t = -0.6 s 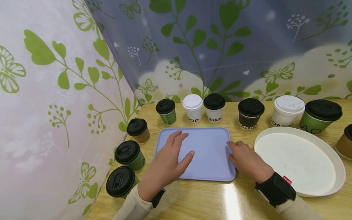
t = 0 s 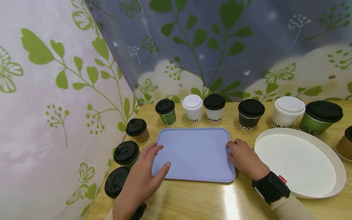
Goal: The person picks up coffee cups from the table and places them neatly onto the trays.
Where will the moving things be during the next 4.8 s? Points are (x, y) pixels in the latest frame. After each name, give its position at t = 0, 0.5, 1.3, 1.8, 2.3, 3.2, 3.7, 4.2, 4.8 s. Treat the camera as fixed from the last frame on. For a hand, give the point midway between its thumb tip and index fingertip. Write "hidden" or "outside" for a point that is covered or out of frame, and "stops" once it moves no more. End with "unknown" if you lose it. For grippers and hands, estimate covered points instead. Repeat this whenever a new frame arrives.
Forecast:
green paper cup with black lid: (118, 183) (118, 183) (118, 183) (118, 183) (130, 179) (135, 179) (143, 173) (153, 163) (164, 154)
left hand: (167, 153) (151, 157) (133, 157) (128, 168) (127, 170) (132, 173) (139, 169) (148, 161) (159, 154)

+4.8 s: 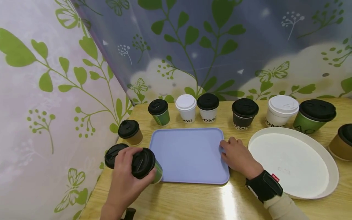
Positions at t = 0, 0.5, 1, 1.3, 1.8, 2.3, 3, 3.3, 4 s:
green paper cup with black lid: (146, 166) (150, 162) (154, 160) (155, 160) (157, 157) (159, 154) stops
left hand: (150, 158) (155, 154) (159, 152) (160, 152) (161, 149) (163, 147) stops

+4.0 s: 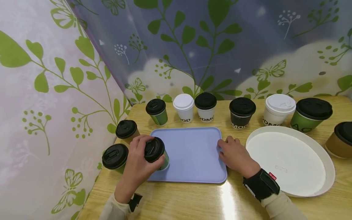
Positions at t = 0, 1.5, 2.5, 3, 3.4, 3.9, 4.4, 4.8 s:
green paper cup with black lid: (156, 153) (158, 146) (166, 145) (170, 146) (174, 145) (178, 143) (190, 139) (198, 135)
left hand: (160, 146) (162, 139) (170, 138) (175, 139) (178, 139) (183, 137) (194, 132) (201, 128)

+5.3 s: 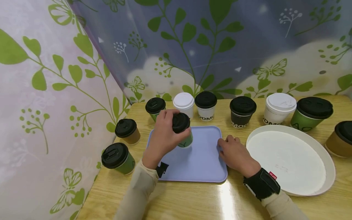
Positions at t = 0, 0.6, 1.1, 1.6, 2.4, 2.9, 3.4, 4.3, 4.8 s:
green paper cup with black lid: (181, 129) (162, 126) (160, 125) (159, 125) (157, 128) stops
left hand: (184, 120) (164, 116) (162, 115) (162, 115) (160, 117) (160, 117) (160, 117) (159, 117) (137, 123)

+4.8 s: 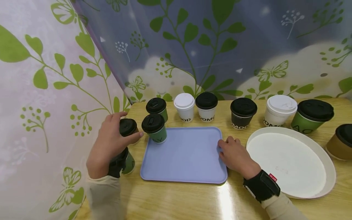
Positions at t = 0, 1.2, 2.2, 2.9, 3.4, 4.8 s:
green paper cup with black lid: (124, 161) (124, 161) (121, 157) (124, 155) (130, 154) (155, 156)
left hand: (137, 122) (124, 144) (127, 147) (128, 144) (136, 145) (161, 147)

